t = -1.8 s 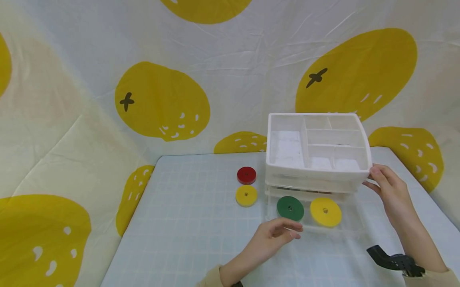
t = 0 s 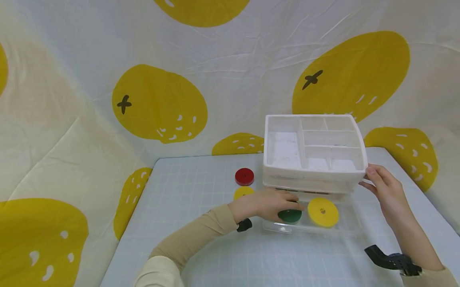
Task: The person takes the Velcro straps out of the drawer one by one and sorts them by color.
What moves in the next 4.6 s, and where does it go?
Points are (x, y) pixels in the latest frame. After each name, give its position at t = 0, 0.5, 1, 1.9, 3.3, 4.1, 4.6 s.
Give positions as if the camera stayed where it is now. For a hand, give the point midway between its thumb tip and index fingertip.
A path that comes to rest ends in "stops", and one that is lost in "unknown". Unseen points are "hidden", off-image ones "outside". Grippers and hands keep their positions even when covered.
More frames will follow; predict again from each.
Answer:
green Velcro roll: (290, 212) (290, 211) (290, 209) (274, 211) (243, 220) stops
left hand: (297, 220) (297, 219) (297, 218) (282, 220) (250, 226) stops

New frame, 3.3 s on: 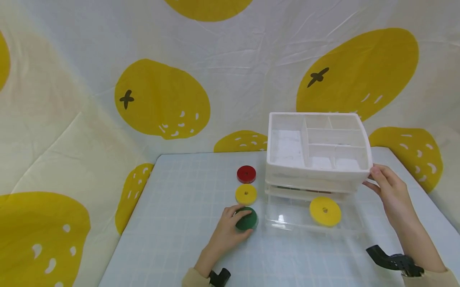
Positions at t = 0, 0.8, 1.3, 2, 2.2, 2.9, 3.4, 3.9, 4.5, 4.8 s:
left hand: (252, 224) (253, 224) (253, 224) (254, 214) (258, 210) (281, 195) (309, 200) (333, 212) (338, 222) (338, 224)

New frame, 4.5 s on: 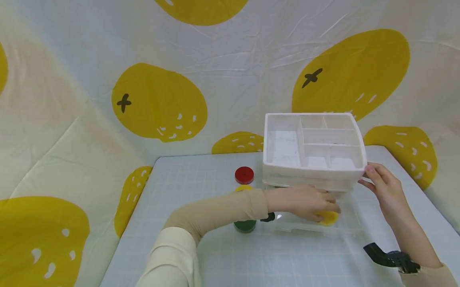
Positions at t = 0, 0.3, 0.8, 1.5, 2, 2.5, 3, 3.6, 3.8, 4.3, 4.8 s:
yellow Velcro roll: (326, 214) (325, 214) (324, 215) (322, 214) (323, 213) (320, 210) (309, 205) (291, 200) (280, 199) (254, 196) (236, 193)
left hand: (334, 221) (334, 222) (331, 222) (327, 222) (328, 222) (327, 220) (318, 213) (300, 208) (289, 206) (262, 200) (243, 194)

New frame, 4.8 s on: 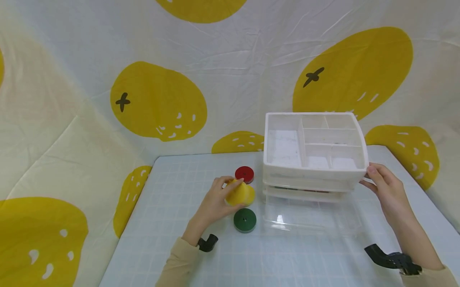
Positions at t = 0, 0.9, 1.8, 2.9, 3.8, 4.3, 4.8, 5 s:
yellow Velcro roll: (236, 193) (223, 192) stops
left hand: (243, 194) (228, 192) (227, 195) (228, 198) (264, 232) (287, 246) (308, 242) (313, 238)

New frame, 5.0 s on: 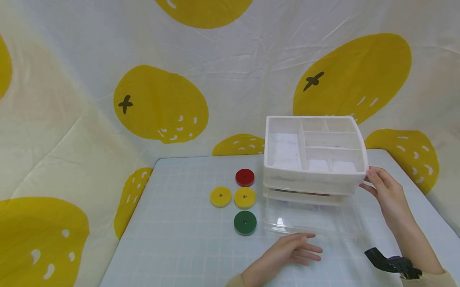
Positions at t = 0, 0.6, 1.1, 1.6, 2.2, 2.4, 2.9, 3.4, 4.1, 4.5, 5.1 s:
clear plastic drawer: (311, 218) (311, 218) (311, 215) (309, 210) (307, 203) (307, 201) (306, 197) stops
clear plastic drawer: hidden hidden hidden hidden hidden hidden hidden (314, 203) (314, 203) (314, 203) (303, 203)
left hand: (313, 241) (315, 237) (315, 234) (313, 225) (312, 213) (312, 211) (311, 203) (310, 201) (311, 202) (310, 212) (304, 208)

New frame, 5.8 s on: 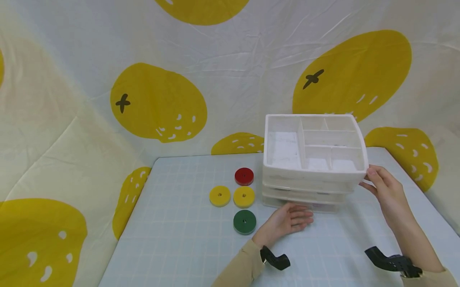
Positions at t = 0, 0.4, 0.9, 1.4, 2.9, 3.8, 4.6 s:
clear plastic drawer: (303, 203) (303, 205) (304, 211) (305, 218) (306, 225) stops
left hand: (303, 208) (304, 212) (306, 222) (309, 233) (307, 252) (297, 229) (295, 221)

